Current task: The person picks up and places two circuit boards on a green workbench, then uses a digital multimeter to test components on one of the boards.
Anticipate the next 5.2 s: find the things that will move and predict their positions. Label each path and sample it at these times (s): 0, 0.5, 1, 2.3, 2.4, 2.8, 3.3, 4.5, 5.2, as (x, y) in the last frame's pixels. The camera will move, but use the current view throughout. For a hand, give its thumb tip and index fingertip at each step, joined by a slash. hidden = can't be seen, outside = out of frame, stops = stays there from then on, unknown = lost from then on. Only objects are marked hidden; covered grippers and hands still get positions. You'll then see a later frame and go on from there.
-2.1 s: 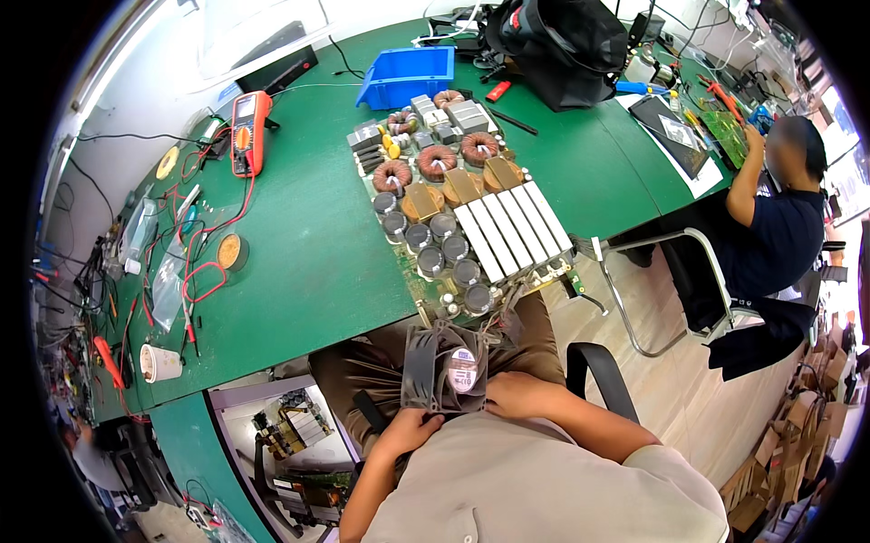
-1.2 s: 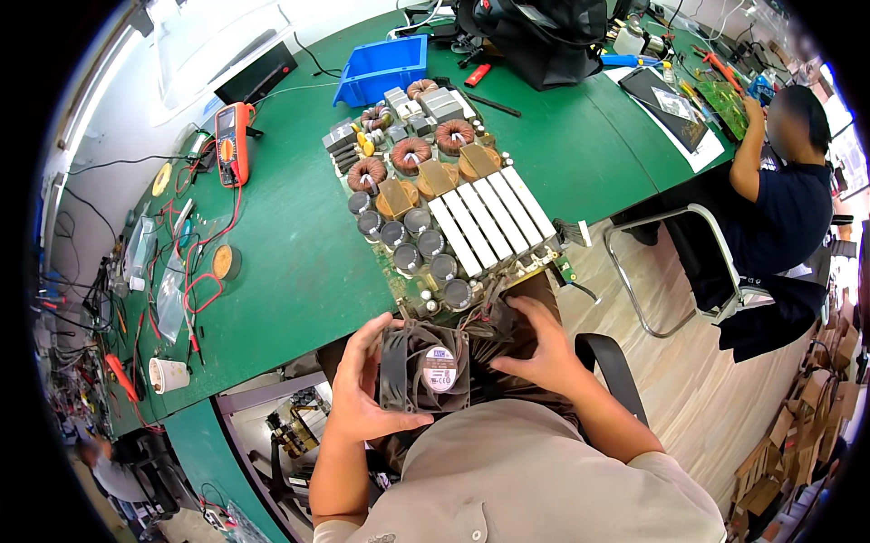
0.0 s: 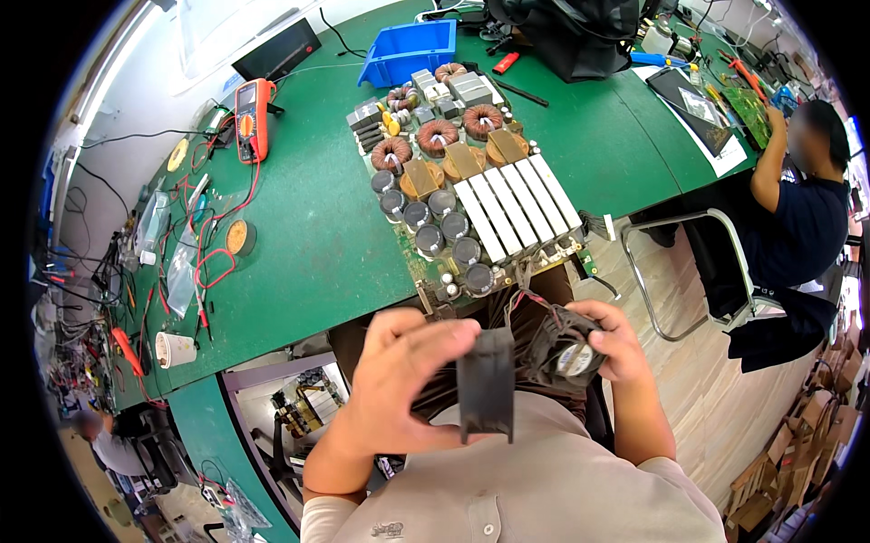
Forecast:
circuit board with copper toroid coils: (462, 176) (462, 176) (462, 176) (462, 176) (462, 176) (457, 180) (466, 176) (333, 241) (342, 238)
black cooling fan: (485, 384) (488, 357) (496, 321) (485, 322) (485, 322) (485, 322) (492, 325) (347, 369) (360, 366)
black cooling fan: (564, 349) (566, 361) (526, 354) (517, 309) (517, 309) (517, 309) (522, 312) (372, 363) (385, 358)
left hand: (477, 419)/(468, 333) (486, 385)/(457, 348) (486, 356)/(470, 312) (356, 277)/(370, 250) (364, 251)/(377, 233) (396, 220)/(405, 214) (415, 206)/(413, 209) (283, 269)/(291, 280) (288, 275)/(290, 291)
right hand: (592, 337)/(565, 310) (597, 336)/(554, 321) (540, 363)/(534, 324) (592, 154)/(580, 139) (556, 150)/(553, 134) (523, 182)/(522, 165) (525, 177)/(527, 164) (370, 257)/(387, 245) (374, 248)/(396, 220)

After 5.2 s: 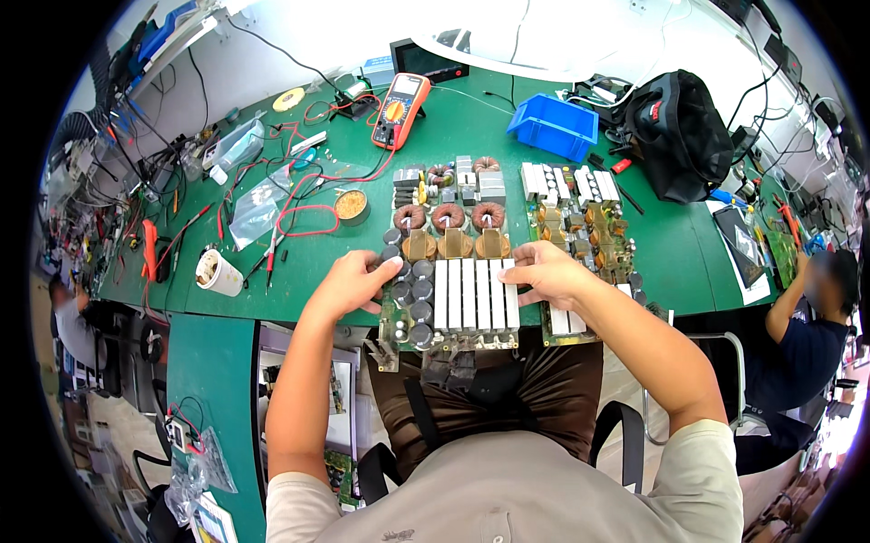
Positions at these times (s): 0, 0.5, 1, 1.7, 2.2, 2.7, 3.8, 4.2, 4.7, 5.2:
blue plastic bin: (553, 128) (553, 128) (553, 128) (553, 128) (550, 128) (529, 95) (536, 82) stops
left hand: (398, 262)/(383, 277) (444, 324)/(445, 269) (508, 335)/(515, 272) (506, 335)/(520, 282) (468, 312)/(470, 257) (332, 295)/(319, 280) (321, 290)/(314, 280) (316, 285)/(310, 278) stops
right hand: (496, 273)/(507, 258) (500, 271)/(498, 272) (513, 221)/(500, 245) (561, 195)/(564, 176) (577, 146)/(573, 129) (562, 114)/(558, 96) (688, 278)/(686, 252) (663, 322)/(667, 322) (664, 312)/(659, 323) (668, 347)/(659, 352)

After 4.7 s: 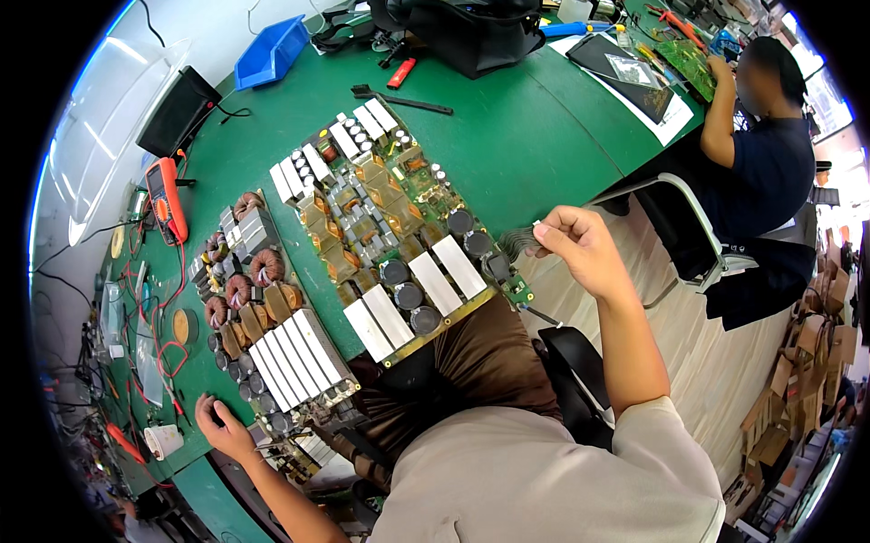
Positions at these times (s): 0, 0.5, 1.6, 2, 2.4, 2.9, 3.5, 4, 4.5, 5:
right hand: (536, 230)/(540, 243) (570, 263)/(564, 272) (383, 410)/(381, 389) (372, 418)/(366, 383) (418, 375)/(410, 348) (463, 319)/(451, 303) (456, 315)/(451, 298) (452, 323)/(441, 308) (457, 323)/(451, 309) (468, 311)/(465, 307)

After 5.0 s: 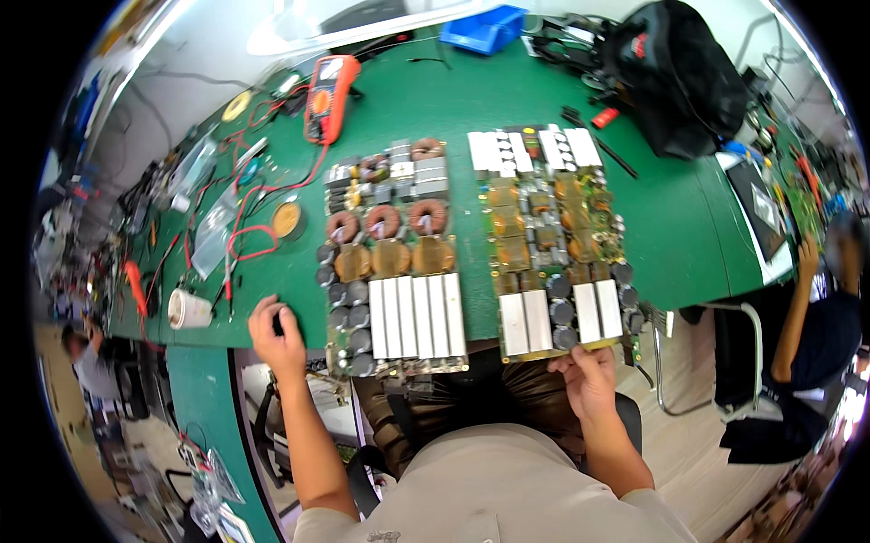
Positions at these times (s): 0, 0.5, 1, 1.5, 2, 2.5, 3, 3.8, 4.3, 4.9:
circuit board with orange transformers: (549, 233) (548, 230) (547, 231) (545, 236) (555, 237) (565, 219) (645, 290) (683, 281) (677, 251) (674, 244)
right hand: (577, 346)/(575, 342) (593, 348)/(590, 332) (591, 344)/(582, 328) (603, 340)/(587, 314) (606, 316)/(595, 290) (622, 283)/(621, 262) (702, 396)/(705, 357) (712, 360)/(715, 336) (708, 321)/(706, 302) (712, 321)/(705, 302)

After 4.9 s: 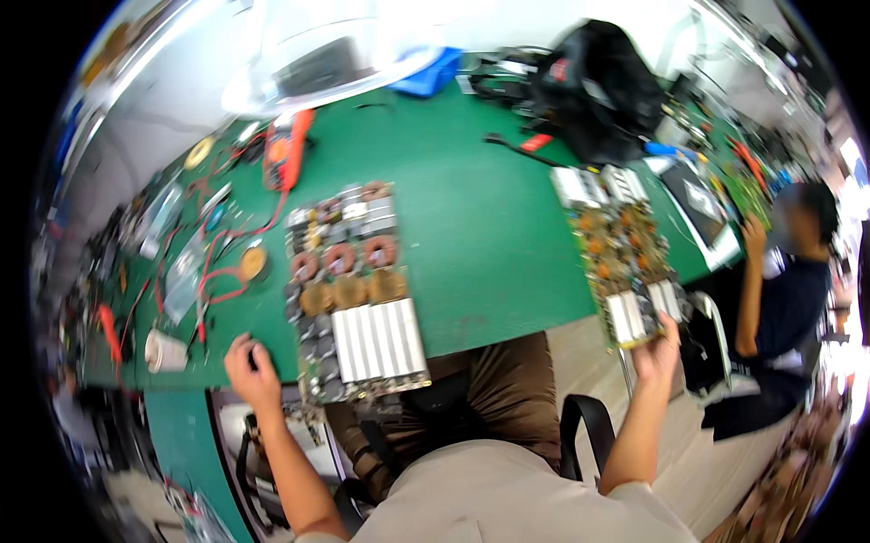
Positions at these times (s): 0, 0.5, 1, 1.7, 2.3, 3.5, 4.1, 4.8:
circuit board with copper toroid coils: (351, 291) (351, 291) (351, 291) (355, 301) (361, 295) (392, 271) (366, 275) (364, 253)
circuit board with orange transformers: (616, 250) (595, 274) stops
left hand: (257, 348)/(253, 345) (275, 347)/(274, 328) (300, 351)/(295, 324) (309, 316)/(292, 277) (317, 299)/(304, 281) (319, 285)/(326, 272) (314, 318)/(317, 307) (496, 315)/(461, 278)
right hand: (662, 312)/(653, 297) (527, 380)/(527, 365) (447, 395)/(457, 386) (411, 386)/(403, 395) (434, 363)/(417, 380) (532, 263)/(535, 289) (462, 204)/(476, 214) (441, 179)/(456, 187)

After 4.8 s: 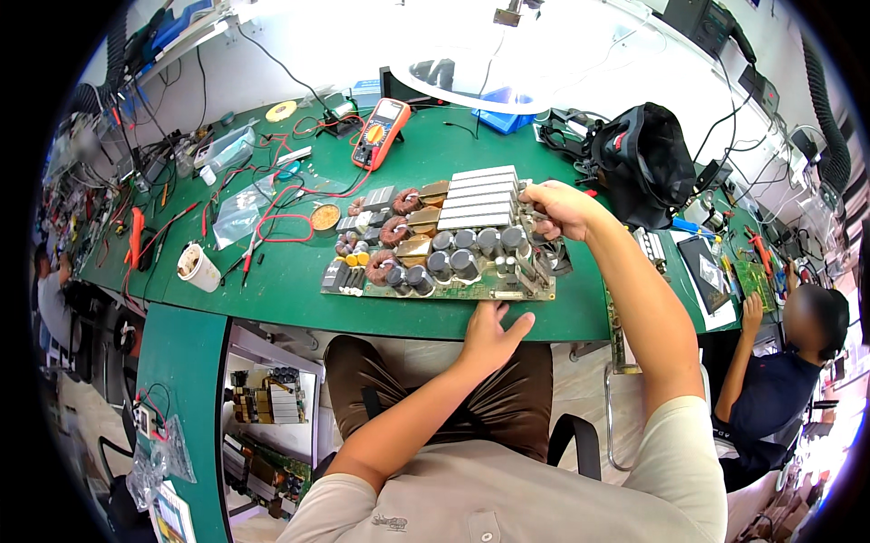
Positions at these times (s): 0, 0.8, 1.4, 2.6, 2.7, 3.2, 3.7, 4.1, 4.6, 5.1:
circuit board with copper toroid coils: (435, 239) (441, 250) (439, 258) (428, 257) (430, 258) (423, 255) (440, 272) (443, 270) (439, 273) (435, 271)
left hand: (530, 319)/(507, 284) (594, 315)/(564, 292) (593, 399)/(604, 381) (347, 316)/(328, 276) (349, 319)/(330, 279) (339, 315)/(326, 280) (333, 293)/(321, 266) (383, 154)/(355, 128) (385, 143)/(345, 125) (368, 133)/(361, 142)
right hand: (518, 197)/(528, 206) (526, 224)/(532, 237) (521, 240)/(526, 248) (539, 324)/(554, 305) (547, 326)/(561, 312) (544, 323)/(558, 309) (554, 321)/(569, 305) (554, 323)/(572, 308) (549, 326)/(568, 312) (549, 328)/(567, 314)

